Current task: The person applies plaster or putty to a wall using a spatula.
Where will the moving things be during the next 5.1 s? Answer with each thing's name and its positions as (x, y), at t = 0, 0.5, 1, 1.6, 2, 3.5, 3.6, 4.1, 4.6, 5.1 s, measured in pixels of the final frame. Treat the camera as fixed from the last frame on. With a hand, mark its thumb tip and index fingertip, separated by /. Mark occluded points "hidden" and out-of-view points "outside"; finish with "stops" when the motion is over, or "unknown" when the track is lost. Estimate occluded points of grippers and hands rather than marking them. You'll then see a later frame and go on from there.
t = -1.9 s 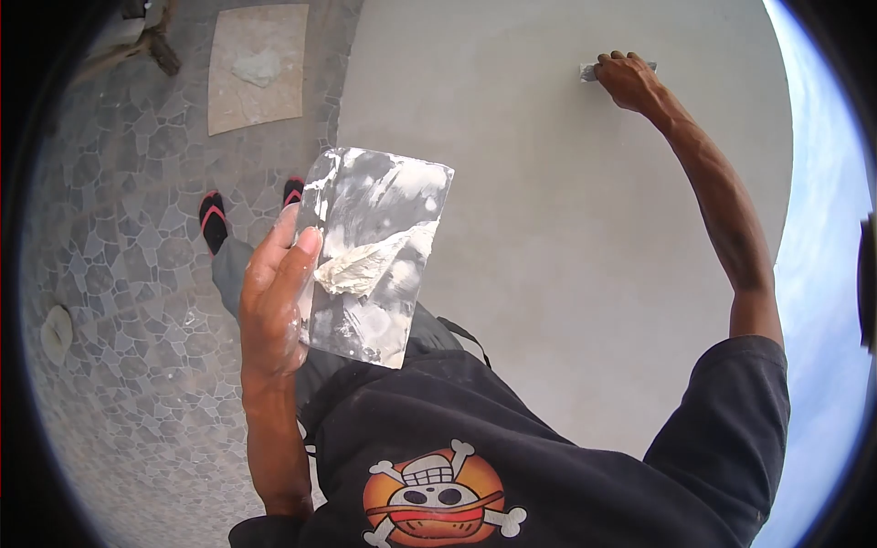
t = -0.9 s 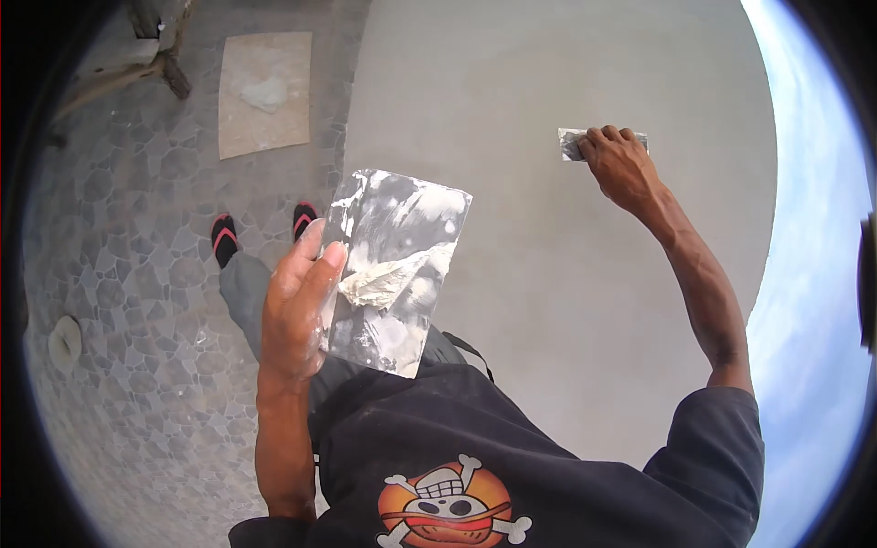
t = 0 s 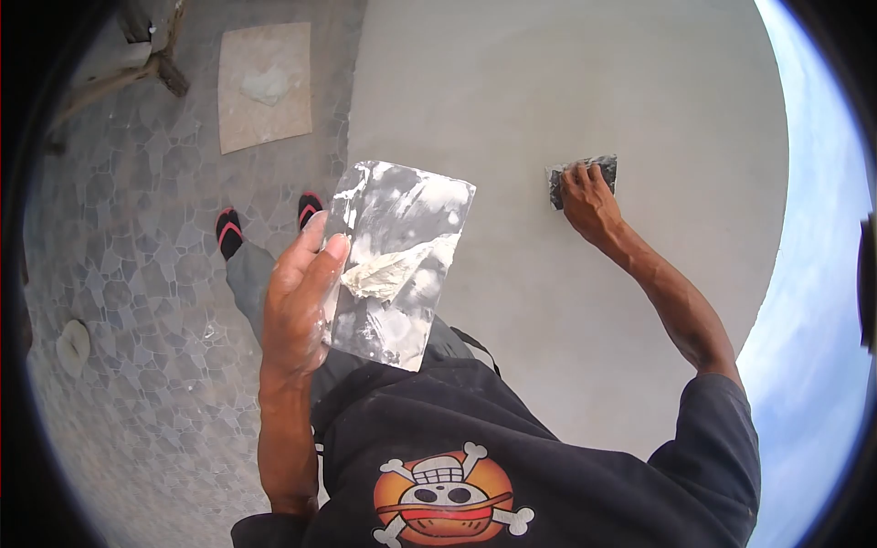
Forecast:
wide silver putty scraper: (401, 263) (394, 264) (395, 262) (396, 267) (401, 263) (388, 250) (382, 262) (381, 276) (385, 291) (382, 267)
dark steel putty scraper: (582, 179) (608, 87) (617, 185) (569, 94) (577, 178) (463, 212) (458, 206) (421, 201) (416, 193) (432, 195)
left hand: (333, 239)/(331, 216) (334, 241)/(331, 217) (327, 233)/(342, 203) (332, 250)/(333, 223) (334, 239)/(345, 209) (331, 257)/(325, 213) (329, 271)/(326, 216) (328, 294)/(333, 221) (337, 310)/(344, 238) (332, 286)/(310, 223)
right hand: (573, 195)/(572, 183) (601, 97)/(601, 97) (610, 201)/(602, 183) (562, 105)/(563, 106) (569, 193)/(571, 189) (490, 223)/(476, 216) (476, 217)/(462, 208) (438, 211)/(425, 204) (436, 204)/(424, 196) (448, 209)/(440, 198)

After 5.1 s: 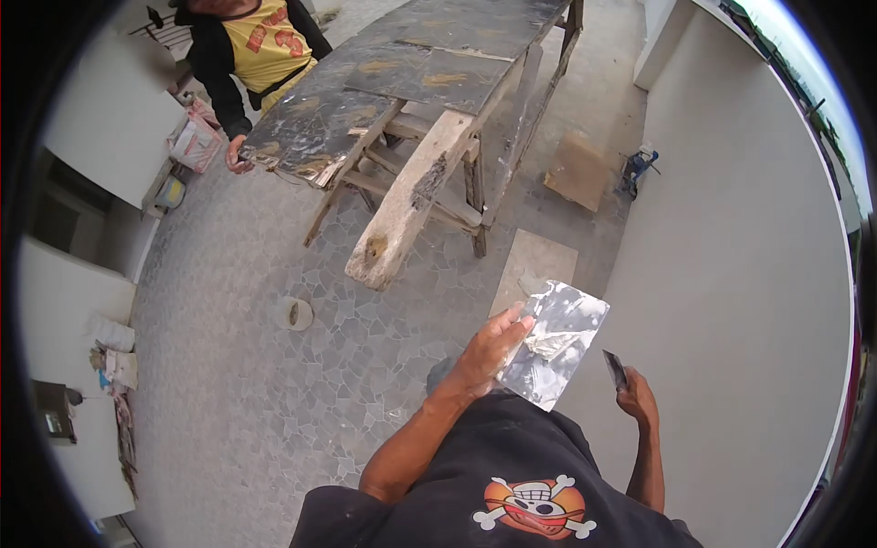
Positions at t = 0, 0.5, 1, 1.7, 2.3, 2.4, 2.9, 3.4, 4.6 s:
wide silver putty scraper: (555, 342) (567, 356) (614, 423) (524, 520) (489, 520) (463, 504) (379, 437) (392, 427) (580, 388)
dark steel putty scraper: (615, 371) (643, 412) (589, 466) outside outside outside (546, 503) (473, 516) (600, 429)
left hand: (527, 320)/(530, 311) (566, 332)/(577, 334) (590, 406)/(598, 414) (528, 507)/(538, 501) (489, 507)/(504, 501) (462, 490)/(479, 486) (368, 418)/(389, 416) (376, 400)/(400, 402) (584, 359)/(590, 365)
right hand: (623, 385)/(620, 377) (629, 432)/(651, 412) (577, 481)/(605, 463) outside outside outside (531, 515)/(556, 498) (462, 522)/(470, 510) (598, 460)/(604, 437)

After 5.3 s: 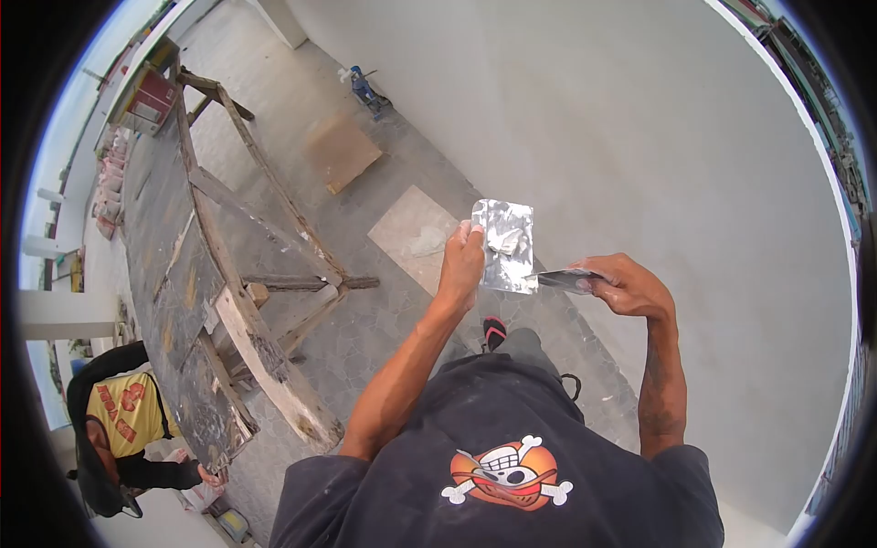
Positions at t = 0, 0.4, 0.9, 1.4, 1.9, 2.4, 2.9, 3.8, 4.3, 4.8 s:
wide silver putty scraper: (504, 247) (472, 219) (456, 191) (469, 149) (481, 103) (477, 113) (472, 140) (476, 117) stops
dark steel putty scraper: (573, 279) (543, 268) (561, 221) (579, 204) (609, 216) (645, 209) (648, 217) (609, 133) (666, 221) (653, 181)
left hand: (481, 227)/(493, 225) (451, 198)/(466, 197) (437, 172)/(450, 174) (451, 123)/(448, 126) (481, 79)/(480, 88) (485, 96)/(487, 107) (477, 119)/(478, 129) (480, 96)/(484, 106) (481, 93)/(488, 105) (481, 92)/(481, 102)
right hand: (586, 284)/(571, 274) (555, 273)/(551, 254) (574, 226)/(574, 205) (594, 208)/(600, 188) (615, 225)/(632, 227) (637, 205)/(647, 213) (636, 218)/(660, 215) (593, 141)/(621, 128) (653, 216)/(676, 225) (642, 182)/(671, 178)

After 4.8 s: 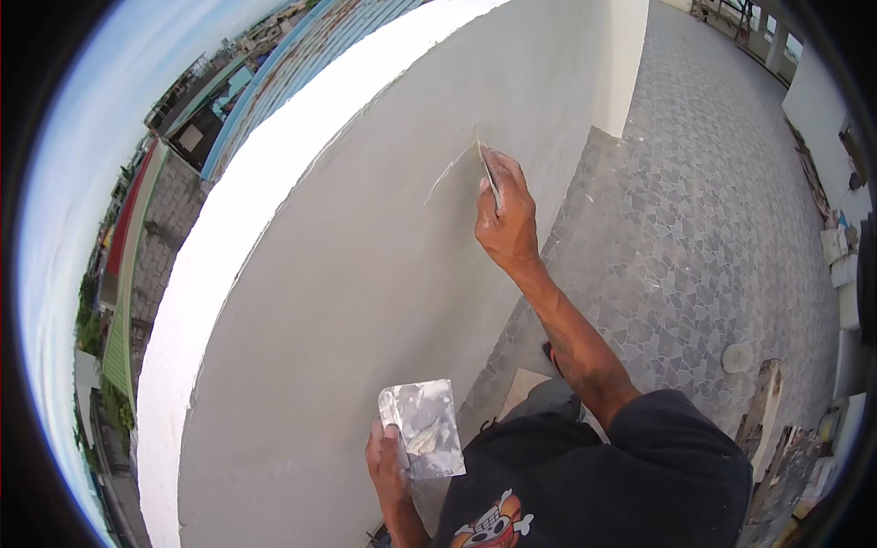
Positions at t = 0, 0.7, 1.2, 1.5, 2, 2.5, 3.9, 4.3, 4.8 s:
dark steel putty scraper: (489, 173) (425, 272) (536, 177) (511, 156) (467, 219) (524, 162) (438, 290) (491, 185) (465, 245)
right hand: (489, 188)/(484, 149) (443, 295)/(416, 257) (543, 167)/(534, 163) (514, 166)/(513, 141) (472, 244)/(465, 202) (526, 175)/(527, 156) (461, 295)/(437, 273) (492, 209)/(488, 171) (480, 262)/(463, 228)

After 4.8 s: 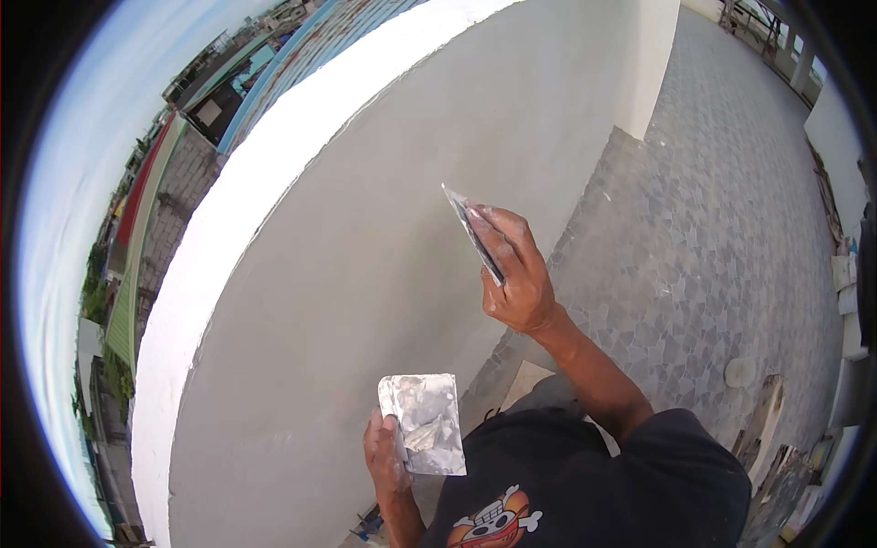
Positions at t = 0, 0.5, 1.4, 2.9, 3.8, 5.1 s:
dark steel putty scraper: (474, 236) (452, 239) (442, 254) (445, 202) (405, 253) (433, 271)
right hand: (489, 255)/(471, 217) (457, 249)/(434, 225) (466, 280)/(444, 239) (462, 214)/(436, 186) (441, 270)/(407, 235) (467, 274)/(436, 250)

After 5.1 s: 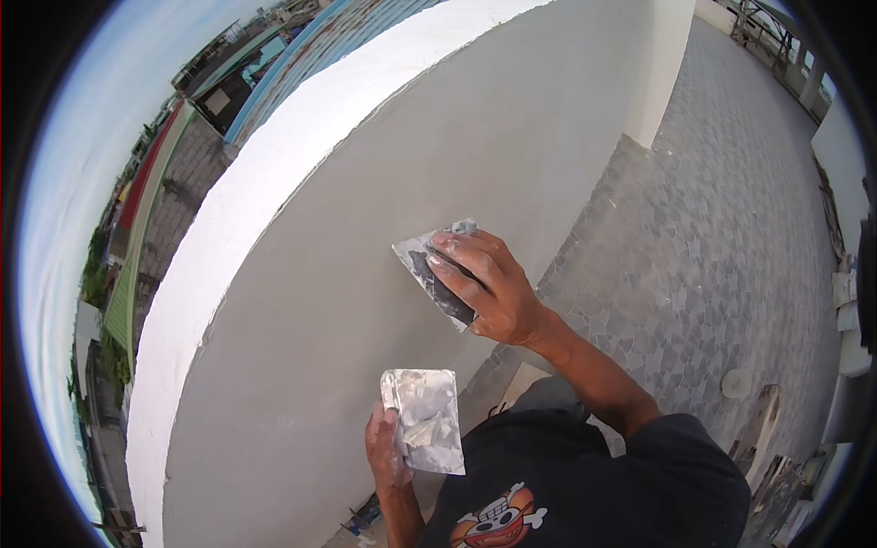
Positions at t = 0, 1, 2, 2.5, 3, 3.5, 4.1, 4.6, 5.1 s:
dark steel putty scraper: (438, 270) (508, 174) (419, 262) (572, 112) (537, 88) (492, 134) (548, 97) (544, 88) (511, 125)
right hand: (472, 274)/(443, 249) (504, 197)/(504, 158) (459, 277)/(418, 249) (572, 133)/(577, 106) (541, 107)/(539, 78) (508, 171)/(500, 118) (550, 115)/(545, 93) (551, 132)/(545, 81) (531, 151)/(529, 111)

